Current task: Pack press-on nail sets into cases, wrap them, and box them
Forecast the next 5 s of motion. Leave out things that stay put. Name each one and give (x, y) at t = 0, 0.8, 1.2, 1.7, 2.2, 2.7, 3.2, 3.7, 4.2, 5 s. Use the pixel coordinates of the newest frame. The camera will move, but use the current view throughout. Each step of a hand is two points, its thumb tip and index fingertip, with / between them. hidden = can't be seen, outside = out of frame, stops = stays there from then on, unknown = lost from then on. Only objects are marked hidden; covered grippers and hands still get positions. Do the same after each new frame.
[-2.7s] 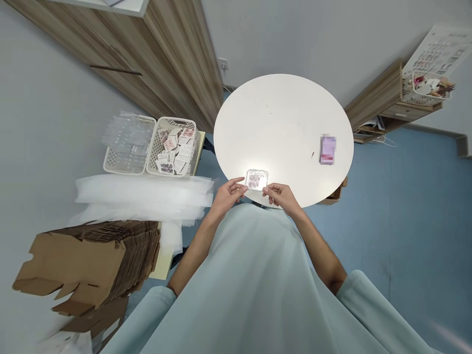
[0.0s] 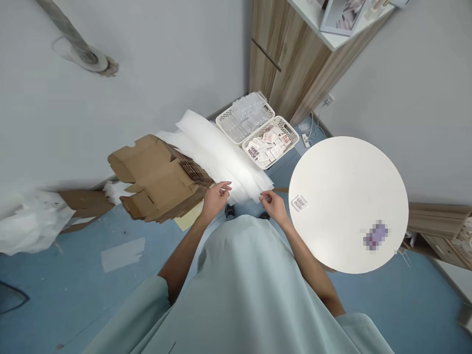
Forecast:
white foam wrapping sheet: hidden (220, 150) (217, 151) (215, 157) (262, 183) (316, 185) (338, 201) (338, 203) stops
left hand: (226, 192)/(231, 185) (230, 168)/(232, 170) (228, 168)/(231, 171) (233, 186)/(236, 182) (262, 187)/(263, 179) (313, 198)/(321, 184) (351, 203)/(346, 189) (332, 214)/(329, 212) (324, 202)/(319, 200) (332, 214)/(317, 216)
right hand: (261, 197)/(260, 197) (245, 198)/(244, 200) (243, 188)/(249, 180) (238, 183)/(241, 184) (274, 200)/(275, 203) (316, 215)/(315, 219) (347, 212)/(341, 216) (348, 209)/(342, 213) (350, 215)/(345, 219) (342, 209)/(340, 210)

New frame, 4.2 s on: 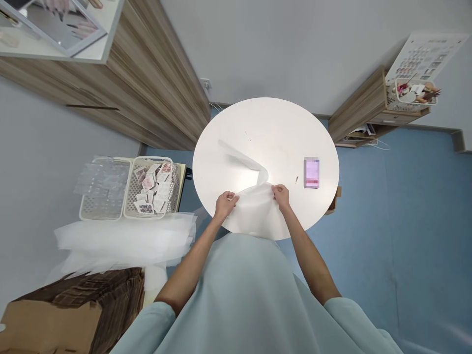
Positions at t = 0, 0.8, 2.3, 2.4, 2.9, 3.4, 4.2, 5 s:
clear plastic press-on nail case: (222, 212) (222, 212) (222, 212) (222, 212) hidden hidden (231, 212) (256, 210)
white foam wrapping sheet: (255, 189) (248, 192) (256, 183) (257, 180) (252, 177) (257, 176) (261, 175) (265, 177)
left hand: (239, 196)/(235, 198) (241, 208)/(235, 220) (238, 200)/(237, 196) (237, 200)/(235, 195) (235, 207)/(231, 197) (231, 202)/(231, 192) (227, 220)/(232, 207) (251, 218)/(257, 206)
right hand: (271, 184)/(274, 188) (260, 186)/(262, 187) (276, 191)/(277, 193) (275, 190)/(278, 191) (267, 185)/(273, 183) (276, 205)/(280, 200) (278, 209)/(283, 205) (283, 217)/(283, 218)

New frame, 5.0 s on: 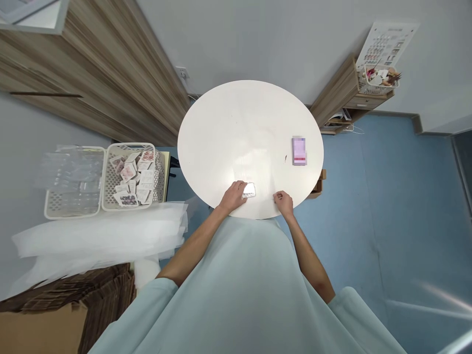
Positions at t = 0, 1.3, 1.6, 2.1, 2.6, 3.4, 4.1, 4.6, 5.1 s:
white foam wrapping sheet: (254, 157) (241, 158) (240, 156) (242, 157) (239, 160) (238, 157) (236, 156) (239, 172) (236, 165)
left hand: (244, 198)/(249, 186) (238, 192)/(238, 193) (238, 192)/(238, 193) (249, 200)/(252, 191) (243, 207)/(250, 194) (239, 193)/(237, 186) (242, 190)/(244, 177) (242, 207)/(243, 194) (240, 193)/(236, 196)
right hand: (275, 194)/(275, 196) (248, 195)/(250, 196) (254, 191)/(256, 193) (253, 192)/(255, 196) (260, 195)/(256, 191) (251, 187)/(251, 186) (247, 189)/(245, 178) (247, 206)/(245, 194) (248, 191)/(249, 191)

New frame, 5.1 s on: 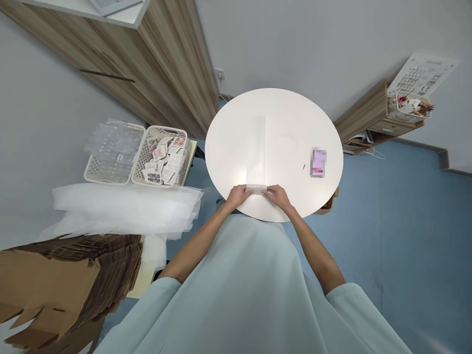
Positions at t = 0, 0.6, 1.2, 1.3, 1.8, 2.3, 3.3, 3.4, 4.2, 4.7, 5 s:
white foam wrapping sheet: (256, 164) (256, 162) (256, 172) (256, 173) (256, 165) (257, 165) (256, 176) (256, 175) (259, 169) (257, 186) (257, 183)
left hand: (254, 191)/(250, 194) (252, 185)/(250, 174) (253, 204)/(255, 189) (253, 206)/(254, 191) (251, 186)/(248, 192) (249, 184)/(247, 173) (253, 200)/(251, 190) (253, 197)/(251, 189) (250, 183)/(255, 171) (251, 207)/(256, 194) (253, 197)/(252, 192)
right hand: (263, 191)/(263, 192) (261, 188)/(262, 180) (256, 204)/(254, 191) (256, 206)/(256, 193) (260, 185)/(259, 185) (261, 182)/(262, 174) (259, 201)/(259, 191) (260, 197)/(260, 190) (258, 186)/(259, 174) (261, 206)/(258, 193) (263, 195)/(261, 189)

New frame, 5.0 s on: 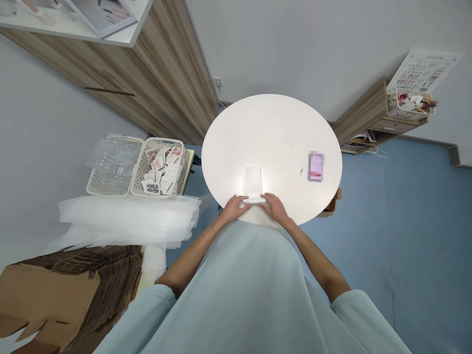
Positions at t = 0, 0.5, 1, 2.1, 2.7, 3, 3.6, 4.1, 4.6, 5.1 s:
white foam wrapping sheet: (253, 191) (252, 185) (254, 188) (252, 195) (239, 197) (229, 195) stops
brown cardboard mailer box blank: (48, 303) (48, 303) (48, 303) (48, 303) (48, 303) (48, 303) (48, 303) (48, 304) (45, 302) outside
left hand: (250, 204)/(250, 199) (245, 193)/(243, 192) (251, 204)/(254, 191) (246, 199)/(241, 202) (236, 201)/(232, 193) (223, 204)/(223, 194) (173, 240)/(177, 229) (87, 307)/(88, 297) (74, 312)/(92, 300) outside
right hand: (260, 203)/(258, 196) (261, 189)/(261, 186) (258, 201)/(254, 190) (259, 194)/(256, 189) (244, 209)/(241, 204) (231, 209)/(230, 202) (187, 232)/(188, 218) (97, 295)/(95, 280) (92, 314)/(91, 304) (102, 316)/(103, 303)

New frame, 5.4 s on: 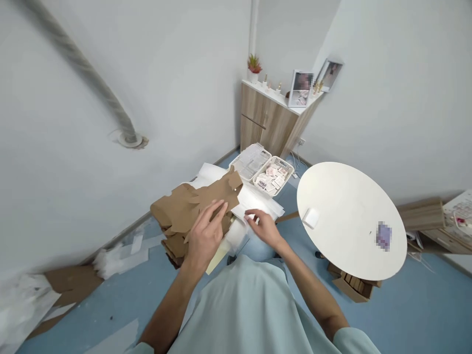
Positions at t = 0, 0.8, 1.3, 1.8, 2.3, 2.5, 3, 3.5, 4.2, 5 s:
brown cardboard mailer box blank: (198, 205) (353, 212) (346, 221) (341, 222) (340, 221) (341, 222) (343, 222) (343, 222) (341, 223) (345, 221)
left hand: (218, 220)/(232, 203) (350, 225)/(362, 227) (336, 237)/(343, 241) (320, 233)/(329, 226) (323, 226)/(326, 228) (323, 224)/(327, 226) (327, 218)/(330, 211) (335, 220)/(331, 220) (327, 223)/(326, 223) (328, 223)/(326, 223)
right hand: (247, 218)/(245, 215) (383, 230)/(372, 234) (362, 247)/(358, 250) (357, 230)/(358, 227) (346, 227)/(351, 220) (338, 240)/(348, 224) (340, 238)/(348, 225) (340, 239)/(348, 225) (340, 240)/(348, 224) (358, 240)/(357, 242)

